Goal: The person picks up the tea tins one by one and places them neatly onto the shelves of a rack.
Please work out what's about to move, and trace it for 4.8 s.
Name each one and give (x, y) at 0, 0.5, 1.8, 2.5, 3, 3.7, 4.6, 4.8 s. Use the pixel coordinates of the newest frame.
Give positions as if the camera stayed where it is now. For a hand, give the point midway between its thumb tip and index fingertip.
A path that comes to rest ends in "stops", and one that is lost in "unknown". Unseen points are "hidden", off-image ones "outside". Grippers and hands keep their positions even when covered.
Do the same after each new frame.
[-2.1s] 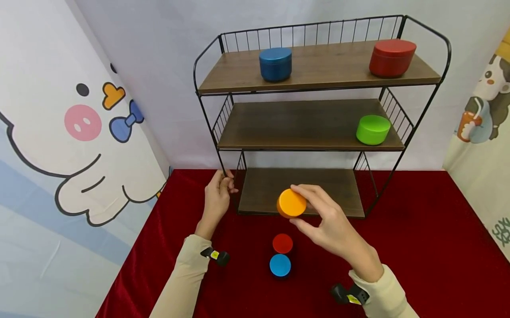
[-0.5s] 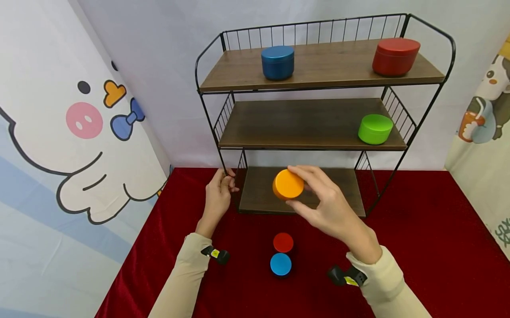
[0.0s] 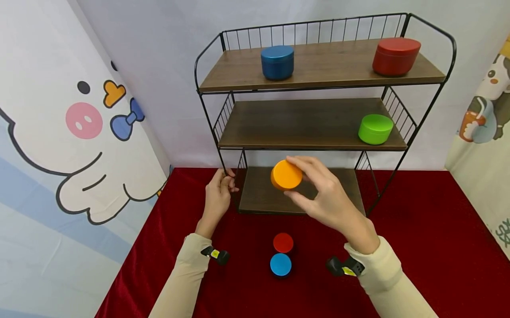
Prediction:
orange round tea tin: (286, 175) (285, 167) (279, 127) stops
right hand: (281, 177) (280, 169) (274, 131) (277, 132) (290, 178) (292, 233) (278, 238) (279, 238)

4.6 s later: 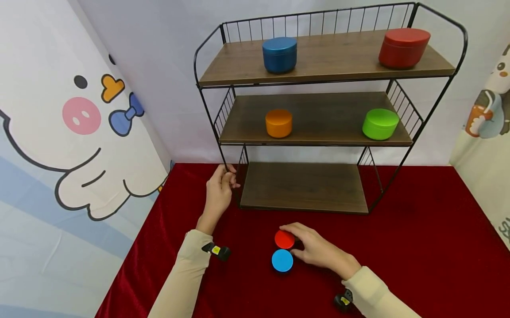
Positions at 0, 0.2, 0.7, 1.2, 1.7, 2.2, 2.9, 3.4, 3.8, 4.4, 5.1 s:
small red round tea tin: (284, 240) (284, 240) (289, 235) (295, 230) (300, 226) (308, 220) (323, 214) (335, 210) (338, 208) (344, 200) (344, 198)
right hand: (280, 234) (280, 234) (284, 231) (289, 226) (295, 222) (301, 216) (315, 211) (327, 207) (330, 204) (336, 197) (337, 196)

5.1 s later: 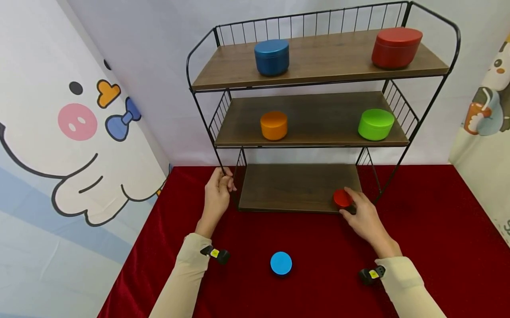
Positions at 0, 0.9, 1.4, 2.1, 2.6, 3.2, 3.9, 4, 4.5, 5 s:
small blue round tea tin: (280, 264) (280, 264) (280, 264) (280, 264) (280, 264) (279, 264) (278, 255) (278, 252) (278, 246) (278, 240)
right hand: (335, 196) (336, 204) (311, 225) (279, 255) (275, 257) (274, 256) (273, 249) (272, 247) (272, 240) (272, 235)

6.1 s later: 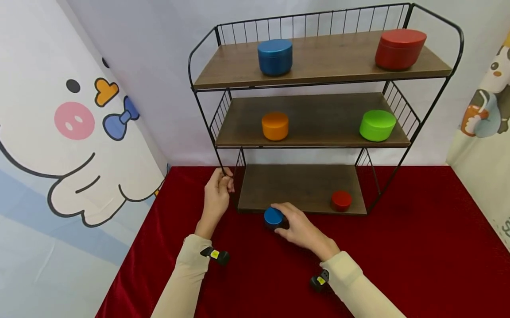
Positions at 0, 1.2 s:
small blue round tea tin: (273, 218) (266, 197)
right hand: (269, 214) (261, 194)

